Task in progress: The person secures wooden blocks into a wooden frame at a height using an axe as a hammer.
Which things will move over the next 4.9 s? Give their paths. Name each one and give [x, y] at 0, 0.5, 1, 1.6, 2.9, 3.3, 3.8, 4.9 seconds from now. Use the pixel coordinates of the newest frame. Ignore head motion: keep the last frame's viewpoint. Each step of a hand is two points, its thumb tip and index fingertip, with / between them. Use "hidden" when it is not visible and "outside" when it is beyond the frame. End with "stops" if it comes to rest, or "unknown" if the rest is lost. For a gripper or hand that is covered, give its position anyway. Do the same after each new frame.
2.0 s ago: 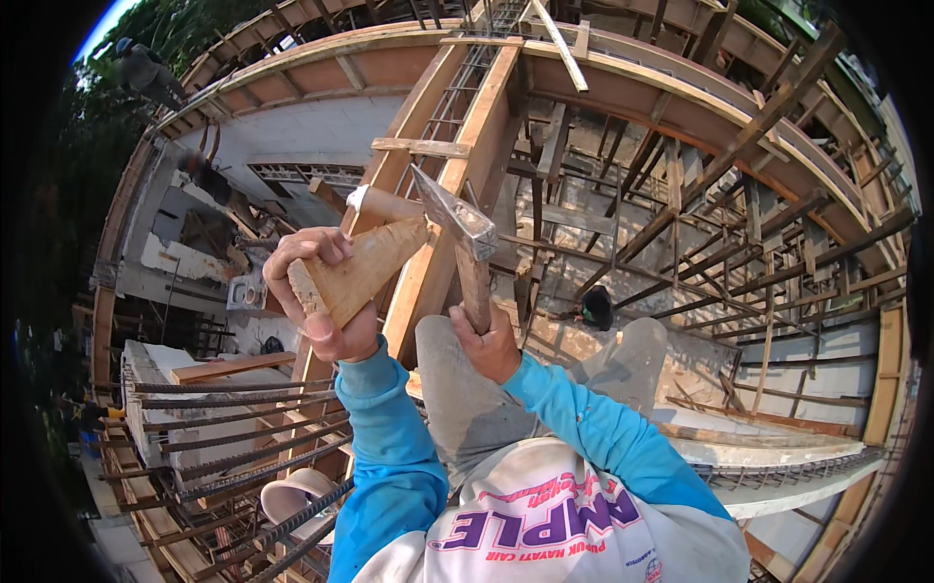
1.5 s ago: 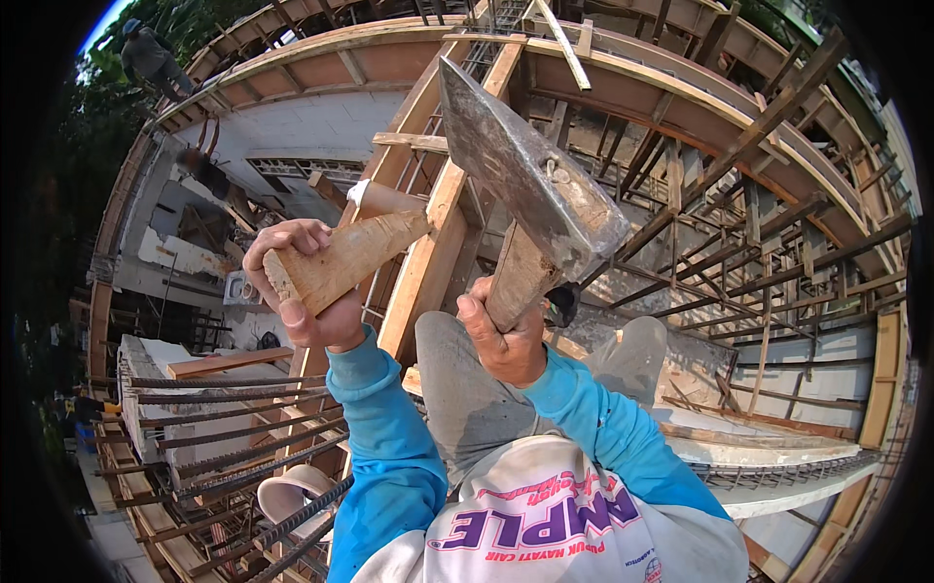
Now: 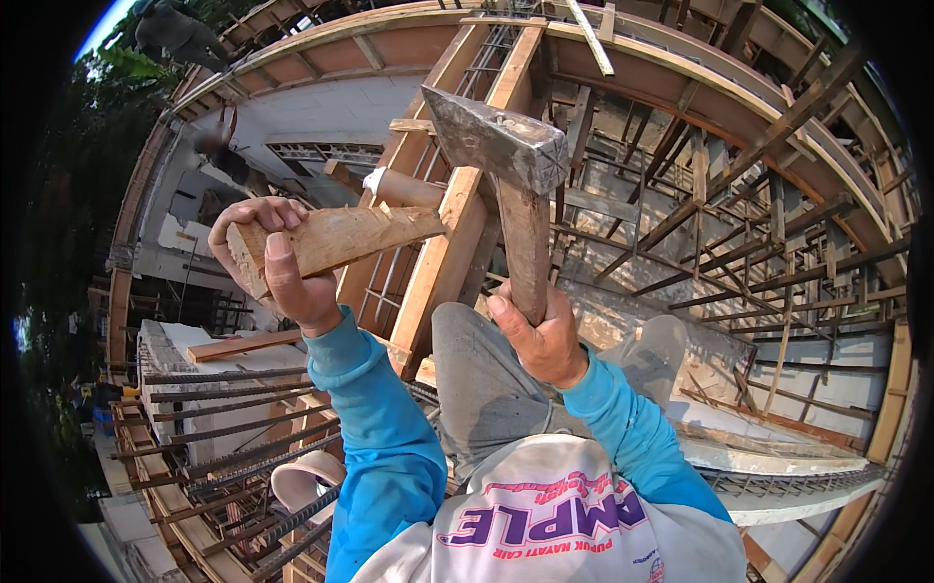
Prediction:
axe with wooden handle: [521, 204] [475, 229] [465, 210] [608, 277] [459, 261] [462, 250] [531, 180] [490, 272]
tapered wooden plank: [336, 240] [321, 258] [317, 263] [315, 264] [329, 282] [344, 268] [331, 272] [333, 269]
left hand: [284, 242]/[249, 209] [293, 258]/[257, 231] [294, 264]/[257, 237] [309, 267]/[268, 238] [334, 289]/[291, 262] [365, 272]/[319, 242] [326, 276]/[285, 255] [329, 284]/[285, 253]
right hand: [494, 302]/[503, 300] [453, 319]/[465, 309] [450, 319]/[463, 310] [467, 300]/[470, 287] [473, 331]/[483, 331] [472, 316]/[483, 313] [497, 290]/[508, 298] [495, 337]/[505, 339]

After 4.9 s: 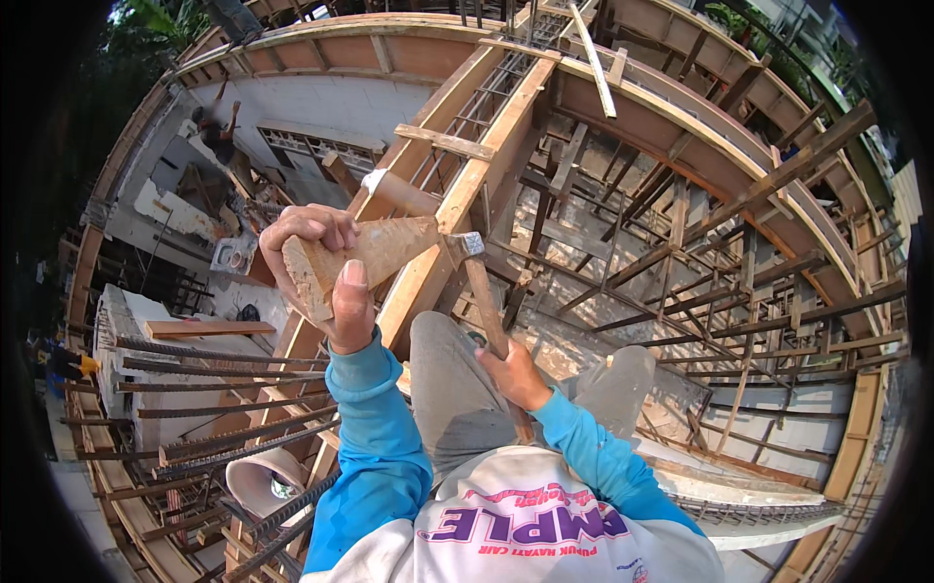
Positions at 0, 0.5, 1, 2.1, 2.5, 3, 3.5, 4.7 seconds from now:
axe with wooden handle: [480, 287] [447, 277] [438, 286] [451, 264] [456, 281] [460, 278] [467, 275] [453, 276]
left hand: [358, 270]/[316, 231] [337, 284]/[297, 244] [335, 286]/[298, 250] [348, 273]/[309, 242] [364, 276]/[324, 249] [362, 272]/[323, 244] [365, 267]/[326, 237] [377, 282]/[337, 245]
right hand: [480, 351]/[487, 353] [453, 344]/[460, 339] [452, 335]/[459, 327] [460, 338]/[467, 330] [461, 333]/[471, 328] [470, 327]/[475, 323] [471, 329]/[479, 331] [461, 322]/[466, 322]

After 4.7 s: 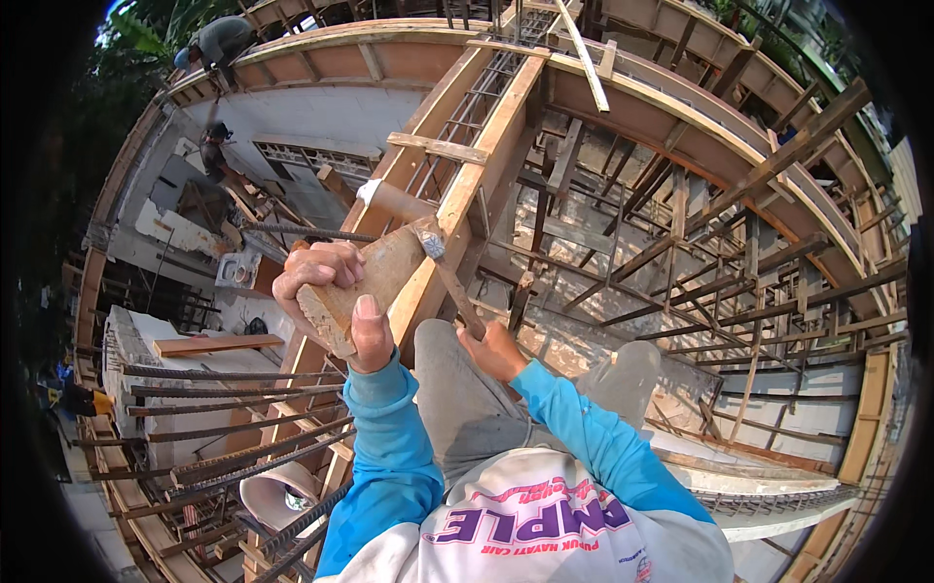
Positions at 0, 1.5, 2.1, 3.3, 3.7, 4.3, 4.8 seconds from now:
axe with wooden handle: [451, 283] [452, 232] [500, 252] [533, 272] [456, 245] [483, 256] [469, 236]
tapered wooden plank: [371, 281] [326, 250] [338, 268] [355, 255] [332, 277] [344, 263] [343, 280]
left hand: [368, 301]/[325, 268] [293, 223]/[256, 193] [307, 263]/[269, 228] [318, 257]/[279, 226] [303, 296]/[257, 252] [321, 261]/[278, 229] [317, 297]/[267, 243]
right hand: [462, 329]/[467, 328] [456, 316]/[463, 318] [458, 334]/[467, 332] [466, 316]/[476, 325] [457, 316]/[459, 309] [461, 316]/[467, 317] [471, 306]/[480, 309]

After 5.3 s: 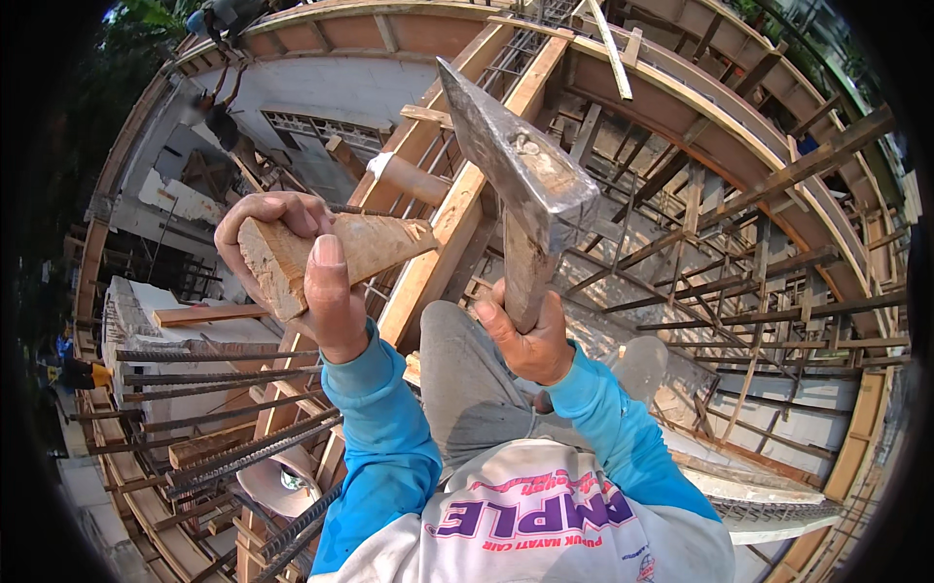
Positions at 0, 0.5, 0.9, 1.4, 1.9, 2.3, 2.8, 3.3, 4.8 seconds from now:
axe with wooden handle: [531, 233] [454, 267] [469, 301] [532, 364] [557, 363] [557, 399] [567, 376] [569, 374] [543, 357]
tapered wooden plank: [343, 255] [338, 266] [349, 255] [391, 250] [409, 256] [387, 338] [349, 378] [360, 344] [401, 264]
left hand: [323, 238]/[276, 198] [314, 268]/[261, 226] [269, 277]/[235, 236] [248, 256]/[239, 239] [295, 267]/[268, 233] [395, 373]/[323, 333] [437, 441]/[370, 427] [421, 365]/[366, 362] [297, 238]/[294, 214]
right hand: [481, 306]/[484, 290] [453, 332]/[464, 310] [479, 353]/[488, 344] [522, 384]/[526, 394] [544, 372]/[542, 378] [553, 372]/[552, 379] [564, 368]/[563, 378] [564, 369]/[566, 378] [532, 364]/[530, 374]

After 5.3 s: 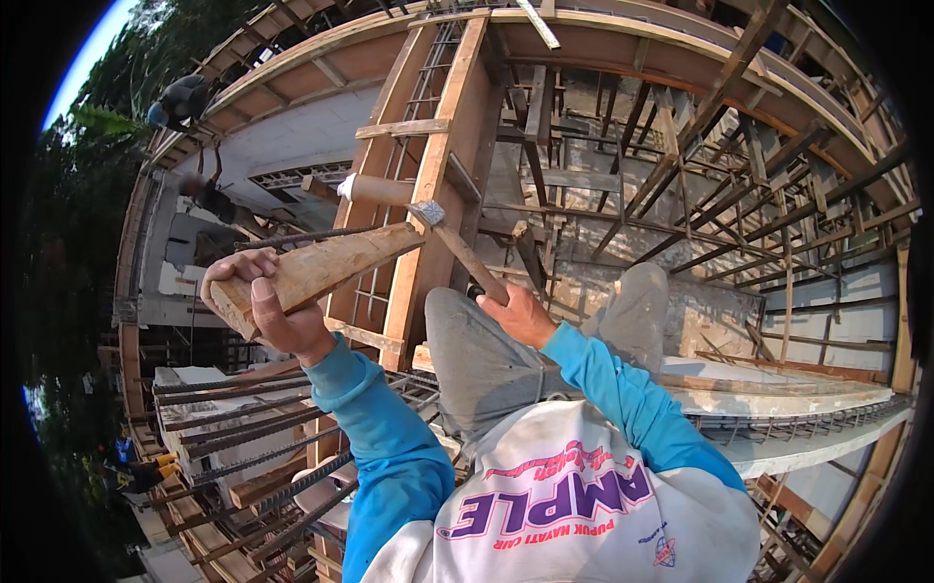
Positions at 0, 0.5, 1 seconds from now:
axe with wooden handle: [461, 251] [424, 267] [416, 251]
left hand: [260, 285]/[232, 261] [279, 299]/[244, 275] [284, 293]/[244, 278]
right hand: [484, 303]/[490, 296] [448, 309]/[457, 305] [442, 296]/[455, 289]

